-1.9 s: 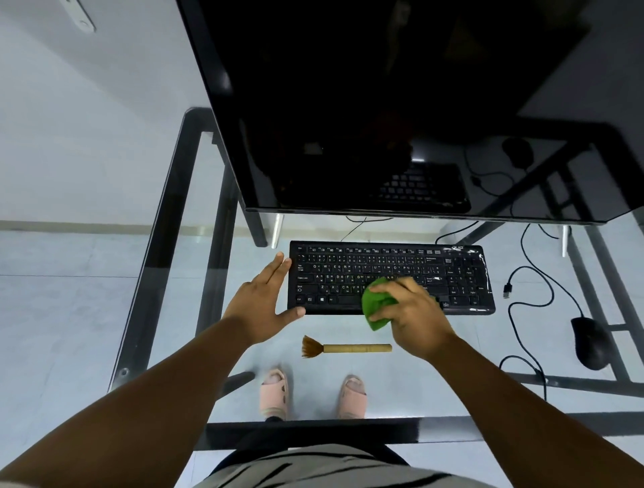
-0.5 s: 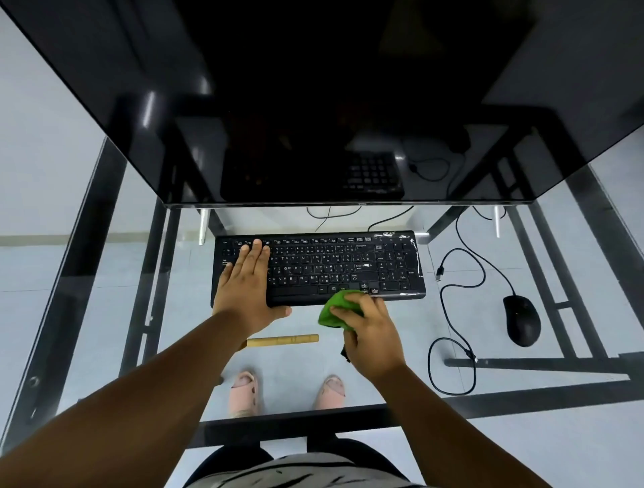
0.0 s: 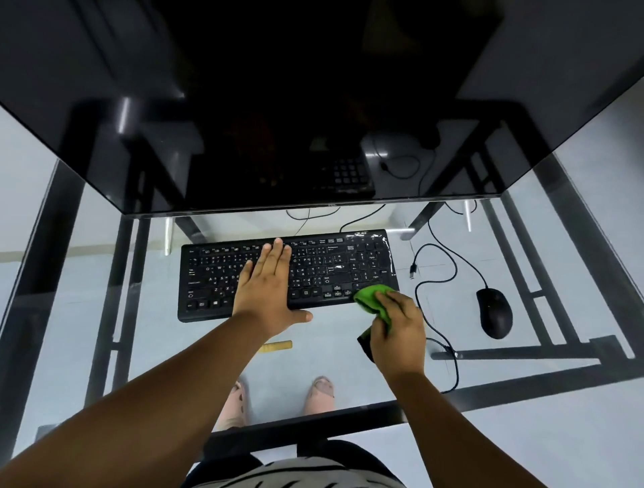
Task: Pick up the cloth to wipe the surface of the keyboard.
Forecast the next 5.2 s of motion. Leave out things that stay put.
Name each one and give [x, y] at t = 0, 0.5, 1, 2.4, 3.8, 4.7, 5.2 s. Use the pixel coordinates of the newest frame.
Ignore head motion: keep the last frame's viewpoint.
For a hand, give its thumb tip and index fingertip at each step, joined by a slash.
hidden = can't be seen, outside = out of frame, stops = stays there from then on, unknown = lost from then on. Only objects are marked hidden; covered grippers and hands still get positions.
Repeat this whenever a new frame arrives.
green cloth: [372, 300] [374, 291] [382, 260] [362, 228] [347, 243] [370, 228] [351, 231]
left hand: [314, 310]/[284, 242] [318, 311]/[289, 235] [318, 309]/[290, 232] [304, 309]/[286, 228] [304, 310]/[288, 228] [298, 306]/[267, 230] [291, 305]/[259, 231]
right hand: [385, 319]/[379, 295] [390, 310]/[382, 287] [398, 280]/[387, 258] [376, 237]/[362, 223] [370, 253]/[347, 236] [385, 245]/[366, 223] [368, 249]/[348, 224]

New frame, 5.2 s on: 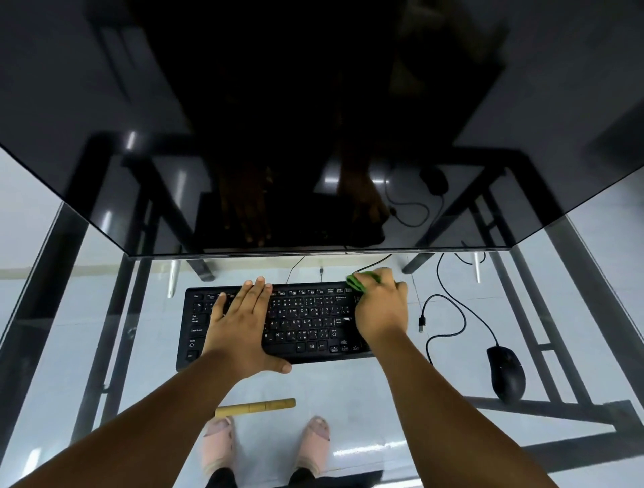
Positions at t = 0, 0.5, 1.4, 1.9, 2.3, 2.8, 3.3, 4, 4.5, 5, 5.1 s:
green cloth: [359, 281] [315, 282] [273, 284] [311, 285] [359, 309] [344, 322] [338, 304] [379, 282] [364, 293] [375, 289] [385, 287]
left hand: [295, 360]/[265, 278] [277, 357]/[244, 278] [239, 360]/[200, 283] [236, 352]/[199, 283] [303, 354]/[267, 280] [310, 360]/[277, 278] stops
right hand: [376, 301]/[356, 273] [332, 300]/[318, 271] [285, 293]/[274, 276] [330, 303]/[306, 276] [375, 333]/[355, 307] [360, 343]/[337, 324] [356, 324]/[336, 301] [387, 303]/[380, 279] [384, 314]/[365, 291] [395, 305]/[374, 286] [404, 301]/[386, 282]

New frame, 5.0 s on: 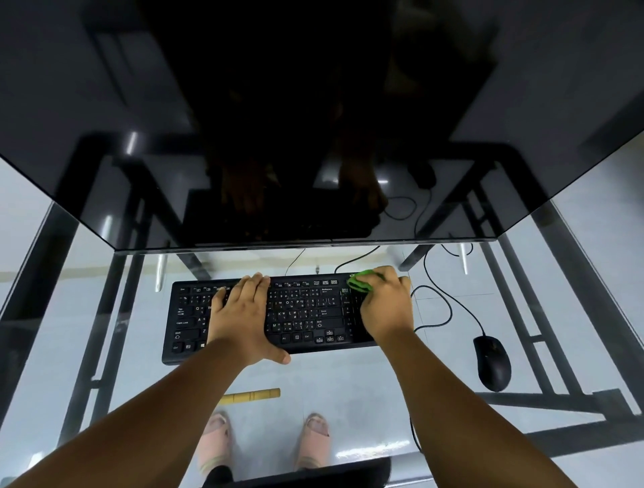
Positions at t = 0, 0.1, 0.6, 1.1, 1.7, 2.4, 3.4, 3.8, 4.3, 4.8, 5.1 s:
green cloth: [360, 281] [370, 278] [340, 276] [360, 277] [332, 299] [361, 283] [219, 334] [240, 347] [321, 340] [360, 338] [356, 343]
left hand: [295, 353]/[265, 271] [294, 353]/[264, 270] [294, 353]/[264, 270] [294, 352]/[264, 270] [293, 352]/[263, 270] [287, 353]/[255, 273] [188, 359]/[166, 297] [175, 357]/[162, 302] [174, 359]/[163, 305] [171, 362]/[171, 315] [237, 337]/[247, 328]
right hand: [380, 295]/[359, 277] [389, 292]/[372, 273] [354, 293]/[339, 269] [370, 299]/[360, 271] [350, 321]/[328, 294] [374, 304]/[361, 279] [249, 352]/[206, 340] [270, 364]/[228, 367] [347, 359]/[311, 357] [379, 359]/[349, 344] [369, 359]/[363, 332]

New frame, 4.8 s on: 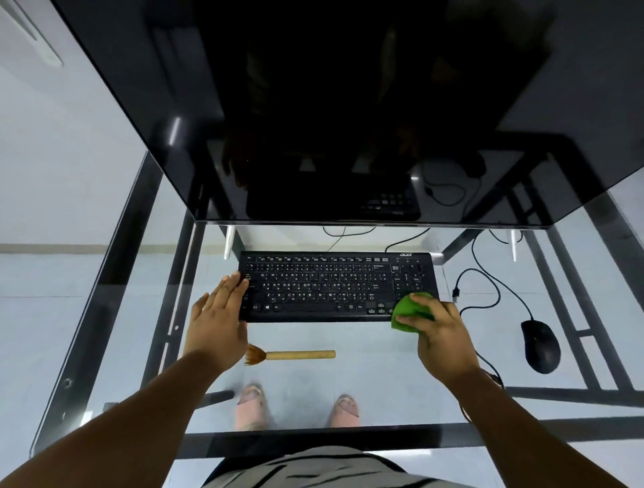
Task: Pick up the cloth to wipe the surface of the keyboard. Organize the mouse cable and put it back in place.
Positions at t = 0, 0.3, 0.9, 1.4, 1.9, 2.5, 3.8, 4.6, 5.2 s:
green cloth: [411, 312] [410, 313] [381, 312] [317, 323] [239, 353] [243, 364] [273, 352] stops
black keyboard: [338, 287] [338, 287] [338, 287] [338, 287] [338, 287] [338, 287] [334, 288] [337, 270] [333, 249]
small wooden-handled brush: [290, 355] [290, 355] [290, 355] [290, 355] [290, 355] [316, 359] [322, 334] stops
left hand: [241, 319]/[242, 277] [301, 300]/[311, 292] [371, 300]/[368, 303] [289, 289]/[296, 294] [238, 347]/[238, 319] [244, 355]/[249, 327] [287, 321]/[238, 276] [291, 303]/[247, 253] [289, 272]/[252, 232]
right hand: [428, 332]/[400, 317] [420, 330]/[417, 303] [371, 346]/[392, 293] [331, 318]/[335, 311] [292, 337]/[289, 330] [320, 359]/[322, 358] [365, 317]/[405, 270] [392, 308]/[428, 260] [384, 278]/[419, 235]

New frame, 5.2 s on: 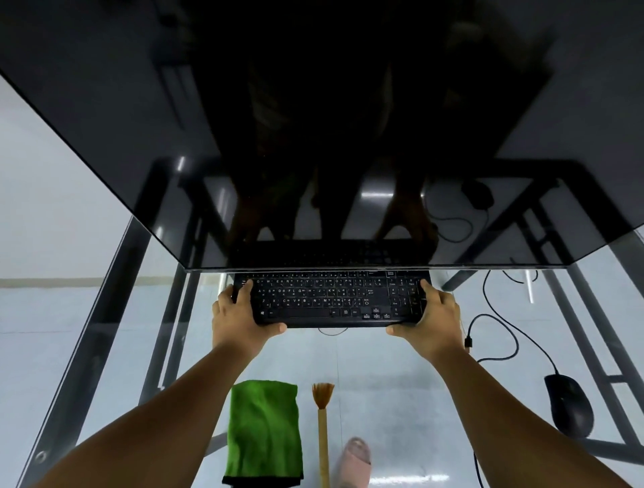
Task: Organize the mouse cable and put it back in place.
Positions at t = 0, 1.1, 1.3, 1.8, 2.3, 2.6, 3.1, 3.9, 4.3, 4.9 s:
black wired mouse: [569, 405] [569, 405] [569, 405] [570, 386] [523, 295] [512, 289] [504, 285] [504, 292] stops
black USB cable: [488, 359] [488, 359] [488, 359] [488, 359] [488, 359] [488, 359] [488, 359] [489, 401] [494, 412] [470, 398]
left hand: [285, 323]/[245, 279] [392, 339]/[371, 301] [429, 343]/[407, 304] [441, 340]/[418, 302] [414, 325]/[388, 291] [413, 329]/[388, 293] [411, 331]/[388, 294] [413, 350]/[398, 325] [432, 340]/[422, 316] [411, 339]/[427, 350]
right hand: [388, 328]/[425, 278] [489, 345]/[507, 321] [536, 371]/[562, 350] [544, 385]/[568, 368] [503, 302]/[527, 291] [492, 298]/[517, 287] [482, 291]/[510, 281] [505, 335]/[510, 342] [463, 321]/[468, 315] [425, 307]/[424, 305]

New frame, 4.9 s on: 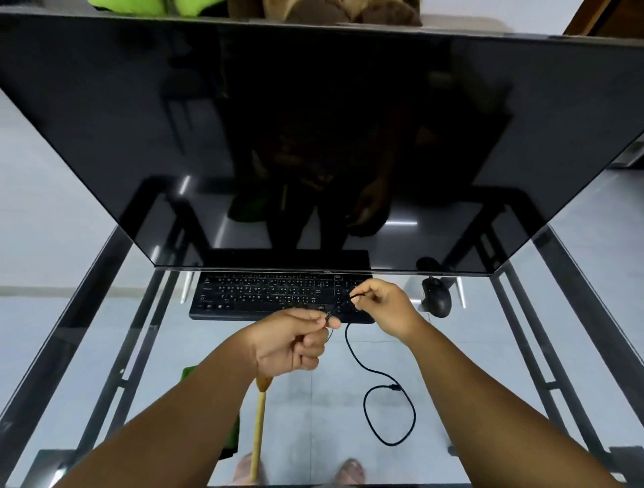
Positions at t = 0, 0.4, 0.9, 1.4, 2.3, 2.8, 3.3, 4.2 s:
black USB cable: [367, 368] [371, 372] [345, 334] [326, 334] [332, 307] [326, 324] [324, 333] [327, 322]
left hand: [326, 320]/[336, 328] [287, 285]/[299, 282] [259, 268]/[270, 258] [250, 282]/[246, 273] [304, 322]/[335, 332] [252, 279]/[273, 269] [273, 287]/[269, 284] [321, 302]/[340, 339]
right hand: [353, 301]/[351, 299] [330, 311]/[340, 323] [349, 342]/[347, 360] [363, 360]/[358, 372] [371, 285]/[376, 289] [361, 347]/[357, 361] [361, 370]/[350, 366] [357, 298]/[348, 298]

